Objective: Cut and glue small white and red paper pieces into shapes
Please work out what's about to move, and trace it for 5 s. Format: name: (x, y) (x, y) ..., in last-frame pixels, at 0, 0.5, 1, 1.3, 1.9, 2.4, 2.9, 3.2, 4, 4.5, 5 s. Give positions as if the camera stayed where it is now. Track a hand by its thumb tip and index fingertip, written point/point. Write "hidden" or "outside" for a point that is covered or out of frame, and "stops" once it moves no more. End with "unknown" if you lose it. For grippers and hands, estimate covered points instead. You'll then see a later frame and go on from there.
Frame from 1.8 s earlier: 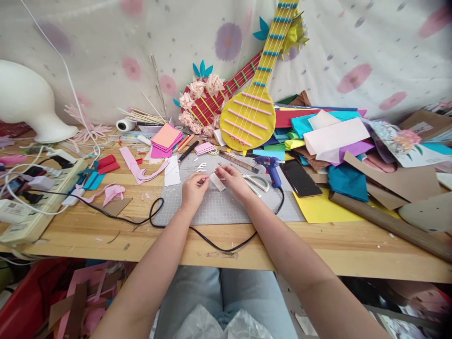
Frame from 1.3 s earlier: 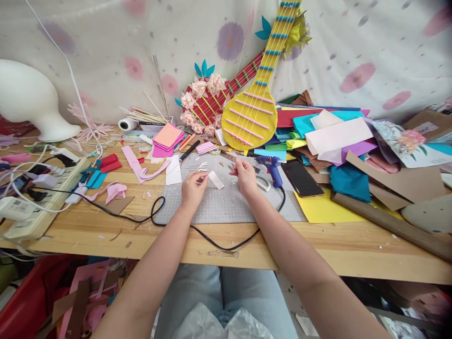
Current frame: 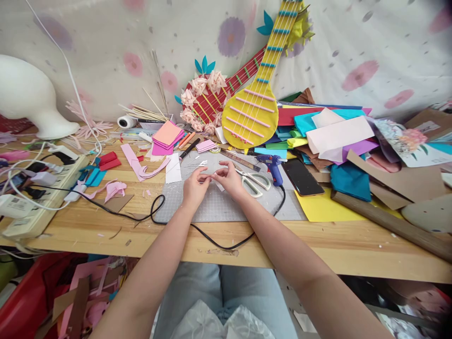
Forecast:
small white paper piece: (218, 183) (218, 180) (211, 176) (211, 172) (214, 172) (215, 171) (216, 170) (216, 170) stops
left hand: (210, 178)/(208, 168) (209, 177)/(206, 168) (207, 173)/(200, 167) (205, 172)/(192, 170) (208, 173)/(193, 170) (211, 173)/(197, 170) (212, 173)/(198, 170) (213, 172)/(200, 170) (210, 169)/(204, 167) (212, 173)/(205, 168) (213, 172)/(199, 171)

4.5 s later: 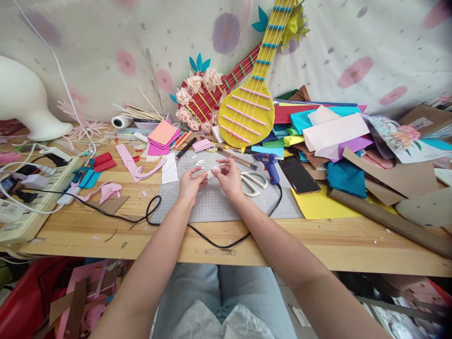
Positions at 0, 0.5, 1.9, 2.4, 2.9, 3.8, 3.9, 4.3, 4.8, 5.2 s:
left hand: (209, 173)/(202, 168) (210, 172)/(195, 171) (209, 171)/(201, 167) (211, 174)/(201, 167) (212, 173)/(202, 167) (208, 170)/(195, 170) (208, 169)/(197, 168) (208, 171)/(199, 168) (208, 170)/(193, 170) (208, 170)/(192, 170)

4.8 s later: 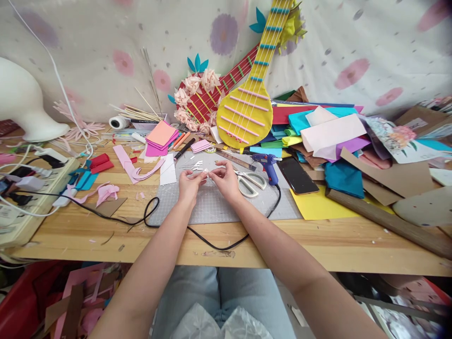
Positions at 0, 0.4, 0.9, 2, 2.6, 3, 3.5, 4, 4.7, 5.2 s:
blue hot glue gun: (267, 164) (267, 164) (267, 164) (267, 164) (267, 164) (250, 169) (231, 174) (230, 176) (230, 174) (231, 172)
left hand: (207, 171)/(191, 172) (206, 171)/(191, 172) (205, 172)/(193, 170) (203, 173)/(190, 172) (198, 171)/(185, 171) (202, 174)/(189, 172) (205, 175)/(191, 172) stops
right hand: (209, 173)/(217, 165) (206, 176)/(214, 167) (206, 174)/(217, 168) (217, 168)/(223, 174) (277, 170)/(282, 174) unknown

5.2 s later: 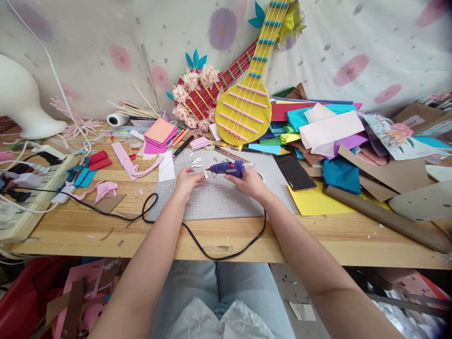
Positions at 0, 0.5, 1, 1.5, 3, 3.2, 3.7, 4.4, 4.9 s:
small white paper piece: (206, 174) (206, 175) (204, 172) (204, 173) (196, 168) (196, 168) (201, 172) (199, 169) (203, 173)
blue hot glue gun: (230, 169) (229, 170) (229, 172) (229, 171) (274, 158) (273, 158) (268, 160) stops
left hand: (206, 173)/(193, 170) (205, 173)/(193, 170) (205, 172)/(192, 169) (205, 172)/(192, 169) (196, 168)/(186, 168) (196, 167)/(186, 168) (200, 169)/(189, 169) stops
right hand: (225, 176)/(227, 171) (225, 177)/(227, 171) (226, 179)/(226, 173) (226, 178)/(227, 171) (266, 159)/(269, 164) (265, 159)/(269, 164) (276, 152)/(294, 145) (199, 173)/(202, 175) (199, 178)/(204, 179)

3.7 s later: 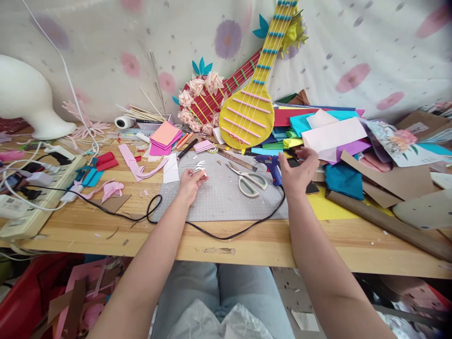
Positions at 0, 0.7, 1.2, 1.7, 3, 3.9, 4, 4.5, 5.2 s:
white-handled scissors: (246, 179) (246, 179) (246, 179) (246, 179) (246, 179) (246, 179) (243, 178) (244, 174) (229, 180)
left hand: (205, 171)/(193, 171) (205, 172)/(190, 172) (204, 171)/(192, 167) (206, 171)/(194, 168) (207, 174)/(195, 168) (201, 170)/(199, 173) (203, 173)/(201, 174) (207, 179)/(208, 179) (211, 179)/(212, 177)
right hand: (279, 156)/(297, 150) (203, 175)/(206, 177) (203, 180)/(208, 181) (202, 180)/(206, 182) (202, 182)/(204, 183) (230, 172)/(230, 172) (243, 175)/(244, 173) (242, 178)/(246, 175) (222, 189)/(228, 173)

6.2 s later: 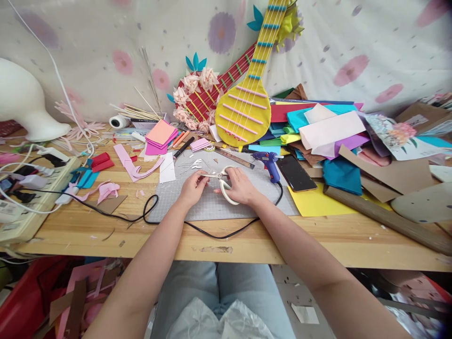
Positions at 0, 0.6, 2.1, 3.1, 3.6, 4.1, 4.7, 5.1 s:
right hand: (216, 189)/(223, 176) (217, 189)/(224, 178) (218, 189)/(227, 181) (223, 185)/(230, 180) (220, 190)/(229, 183) (222, 186)/(232, 181) (220, 188)/(229, 182) (219, 189)/(228, 183)

